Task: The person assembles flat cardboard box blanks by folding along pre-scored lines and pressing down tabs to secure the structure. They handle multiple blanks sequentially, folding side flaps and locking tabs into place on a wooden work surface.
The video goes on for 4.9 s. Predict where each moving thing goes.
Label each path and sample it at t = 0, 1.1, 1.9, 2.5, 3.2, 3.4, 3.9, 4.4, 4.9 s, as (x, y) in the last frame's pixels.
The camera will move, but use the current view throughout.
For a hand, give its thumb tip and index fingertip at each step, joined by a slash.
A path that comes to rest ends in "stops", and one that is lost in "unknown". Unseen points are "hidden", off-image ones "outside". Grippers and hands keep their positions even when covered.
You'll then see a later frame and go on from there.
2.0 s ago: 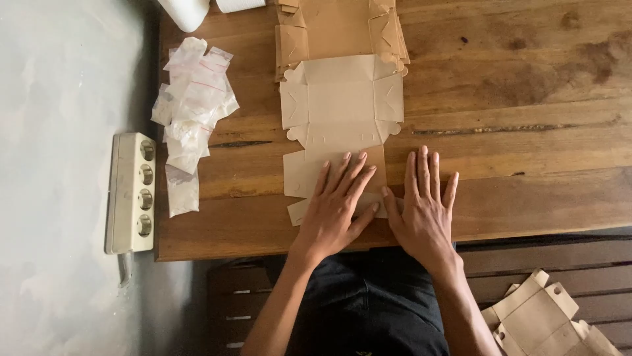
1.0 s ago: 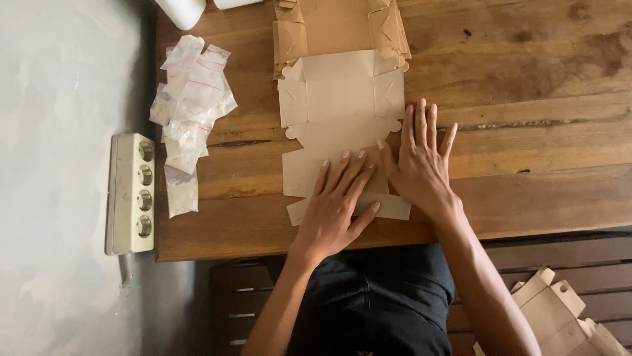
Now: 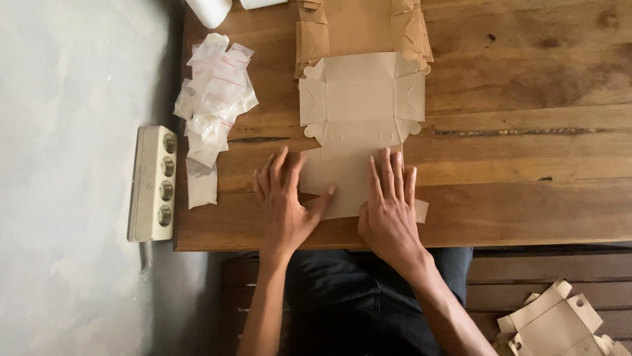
left hand: (336, 190)/(305, 156) (341, 189)/(303, 152) (316, 162)/(301, 156) (332, 179)/(336, 165) (332, 181)/(327, 154) (334, 181)/(324, 155) (328, 187)/(313, 158) (328, 156)/(294, 124) (327, 158)/(297, 122)
right hand: (370, 209)/(371, 161) (364, 198)/(370, 163) (363, 198)/(369, 162) (364, 199)/(365, 158) (354, 201)/(344, 170) (353, 204)/(341, 170) (347, 205)/(338, 176) stops

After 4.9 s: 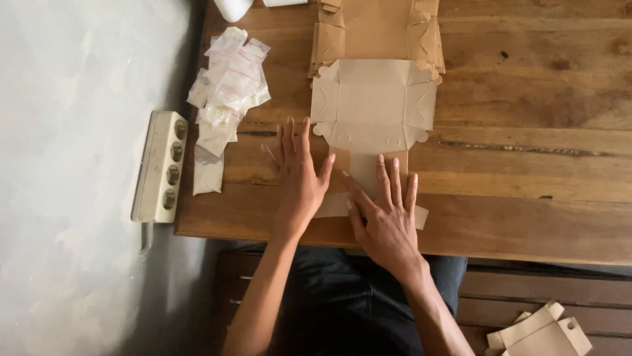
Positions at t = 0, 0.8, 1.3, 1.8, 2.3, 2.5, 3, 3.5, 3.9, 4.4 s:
left hand: (333, 157)/(307, 120) (331, 171)/(303, 132) (334, 150)/(316, 121) (329, 187)/(308, 159) (330, 160)/(313, 131) (331, 149)/(320, 120) (332, 162)/(326, 134) (328, 187)/(316, 151) (330, 159)/(323, 126) (329, 145)/(322, 112)

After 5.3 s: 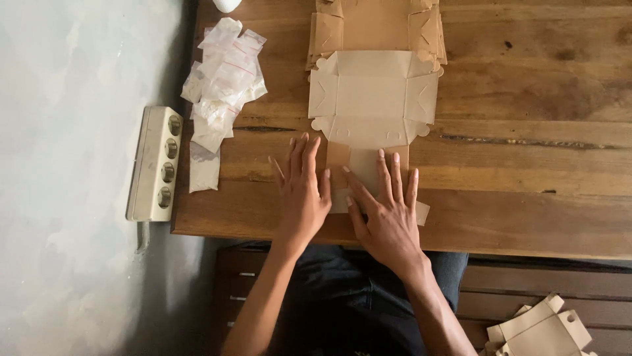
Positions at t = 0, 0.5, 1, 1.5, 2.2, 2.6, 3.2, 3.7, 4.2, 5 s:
left hand: (328, 173)/(319, 138) (329, 141)/(316, 107) (330, 161)/(319, 124) (328, 169)/(314, 132) (330, 142)/(317, 110) (327, 172)/(310, 134) (327, 185)/(306, 145) (330, 153)/(311, 118) (330, 144)/(314, 109) (327, 182)/(316, 145)

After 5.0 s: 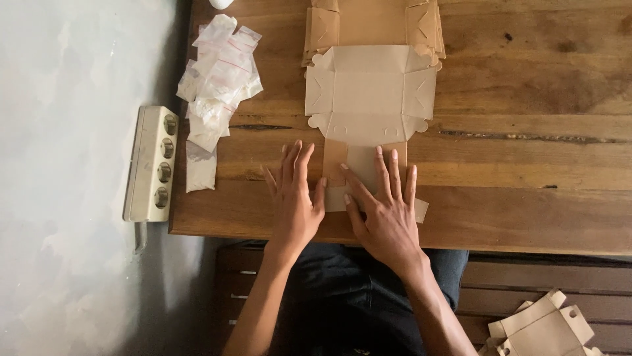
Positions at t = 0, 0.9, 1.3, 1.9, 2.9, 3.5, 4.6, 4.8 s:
flat brown cardboard box blank: (366, 131) (367, 131) (366, 153) (379, 263) (353, 203) stops
left hand: (325, 180)/(313, 142) (325, 153)/(341, 140) (321, 183)/(324, 179) (303, 231)/(302, 206) (394, 229)/(390, 164) (389, 229)/(385, 172) (394, 230)/(385, 170) (395, 234)/(385, 170)
right hand: (348, 198)/(342, 168) (409, 203)/(374, 171) (440, 194)/(447, 213) (484, 203)/(488, 207) (393, 179)/(391, 169) (393, 178)/(425, 148) (392, 189)/(426, 155) (391, 177)/(427, 146)

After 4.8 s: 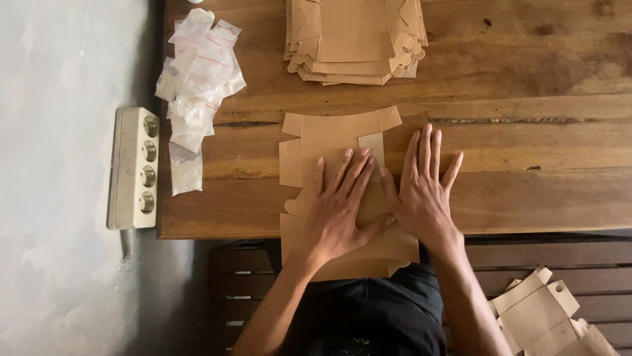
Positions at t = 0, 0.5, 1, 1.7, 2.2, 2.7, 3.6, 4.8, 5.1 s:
right hand: (381, 167)/(414, 134) (375, 127)/(419, 91) (378, 182)/(414, 143) (374, 133)/(416, 95) (380, 180)/(412, 141) (376, 141)/(411, 108) (379, 181)/(410, 142) (379, 178)/(405, 137) (381, 185)/(405, 146)

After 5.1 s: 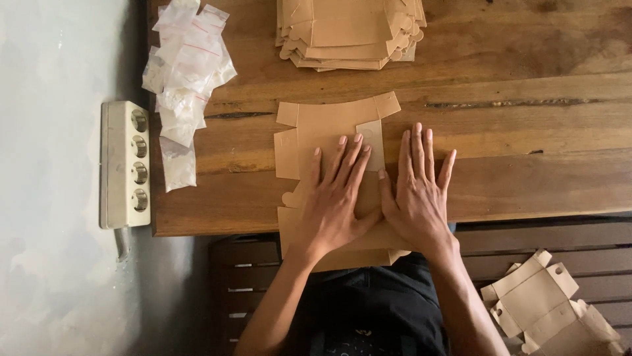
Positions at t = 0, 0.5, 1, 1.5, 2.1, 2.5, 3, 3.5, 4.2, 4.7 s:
left hand: (379, 215)/(368, 149) (393, 212)/(369, 148) (390, 212)/(368, 148) (384, 215)/(368, 149) (394, 208)/(365, 146) (371, 194)/(361, 154) (305, 177)/(272, 148) (322, 189)/(308, 162) (302, 161)/(285, 129) (298, 127)/(280, 97)
right hand: (380, 175)/(404, 133) (380, 135)/(405, 91) (378, 147)/(408, 103) (377, 161)/(407, 119) (375, 119)/(412, 79) (379, 160)/(408, 117) (351, 177)/(349, 132) (332, 170)/(333, 127) (322, 184)/(312, 154) (323, 184)/(314, 151)

